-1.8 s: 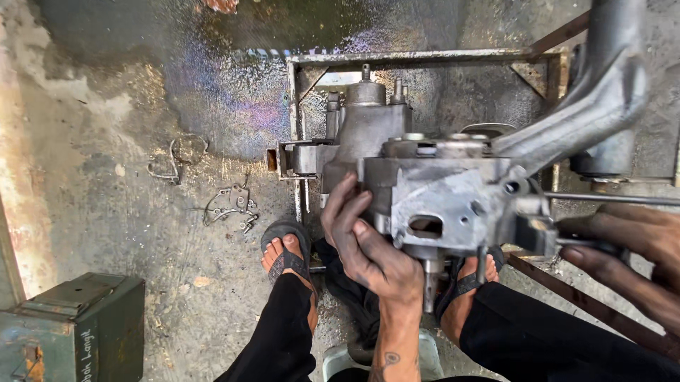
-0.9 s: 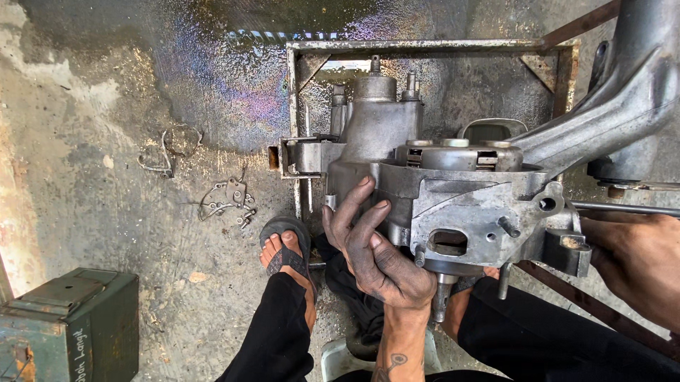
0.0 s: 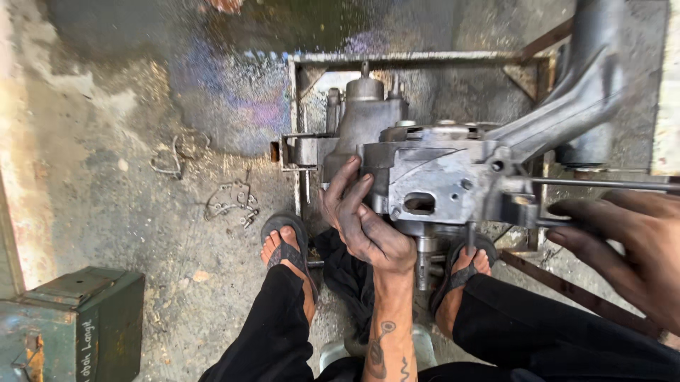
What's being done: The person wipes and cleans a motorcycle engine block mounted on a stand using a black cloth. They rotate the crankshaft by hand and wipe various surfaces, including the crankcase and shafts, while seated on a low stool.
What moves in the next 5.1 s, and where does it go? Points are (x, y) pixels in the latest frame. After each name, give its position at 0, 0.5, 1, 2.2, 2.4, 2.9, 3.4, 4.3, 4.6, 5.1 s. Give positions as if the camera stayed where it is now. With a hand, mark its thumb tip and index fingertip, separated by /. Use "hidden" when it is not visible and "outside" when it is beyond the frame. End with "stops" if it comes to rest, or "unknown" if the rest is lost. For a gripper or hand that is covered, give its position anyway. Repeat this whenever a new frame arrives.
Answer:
steel crankshaft: (424, 250) (426, 254) (423, 243) (454, 262) (453, 253) (442, 253) (453, 273) (443, 277) (431, 258) (429, 250)
dark metal connecting rod: (555, 222) (522, 210) (536, 218) (534, 235) (531, 233) (525, 221) (533, 243) (515, 229) (513, 219) (505, 212)
left hand: (359, 210)/(372, 181) (363, 238)/(373, 204) (412, 312)/(390, 254) (471, 284)/(455, 257) (466, 262)/(442, 239) (450, 256)/(450, 236) (474, 256)/(425, 246) (466, 270)/(402, 261) (455, 253)/(358, 234) (476, 255)/(382, 226)
right hand: (556, 238)/(551, 206) (536, 227)/(573, 231) (551, 236)/(583, 219) (572, 252)/(599, 221) (576, 250)/(594, 218) (564, 238)/(589, 208) (573, 227)/(563, 223) (563, 194)/(550, 215) (567, 198)/(538, 203) (541, 215)/(525, 216)

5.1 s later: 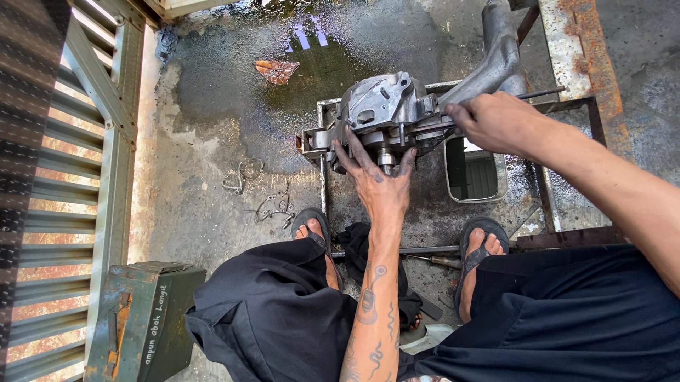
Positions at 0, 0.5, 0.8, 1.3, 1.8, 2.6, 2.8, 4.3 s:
steel crankshaft: (385, 155) (385, 153) (385, 154) (385, 155) (384, 156) (385, 157) (384, 153) (384, 140)
left hand: (413, 149)/(345, 129) (405, 158)/(343, 129) (404, 159)/(342, 127) (400, 160)/(342, 128) (401, 162)/(343, 129) (413, 147)/(342, 130) (413, 145)/(342, 129) (417, 134)/(337, 120)
right hand: (450, 116)/(458, 135) (451, 155)/(472, 146) (450, 134)/(474, 137) (439, 137)/(467, 136) (421, 125)/(462, 131) (420, 128)/(463, 129) (424, 128)/(463, 139) (448, 130)/(463, 131)

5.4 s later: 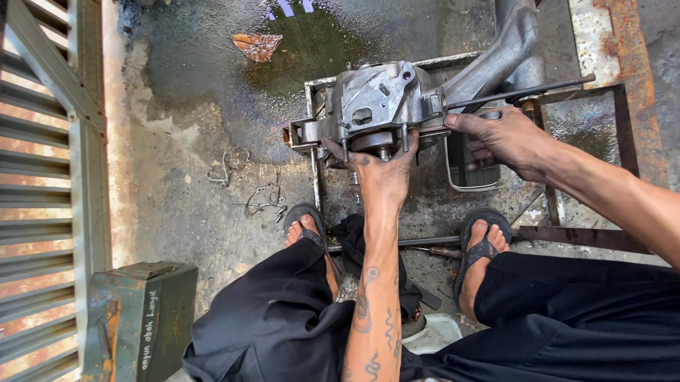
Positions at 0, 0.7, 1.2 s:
left hand: (420, 112)/(342, 131) (416, 148)/(326, 145) (404, 148)/(376, 122)
right hand: (445, 118)/(478, 131) (455, 124)/(461, 136) (438, 269)/(448, 263)

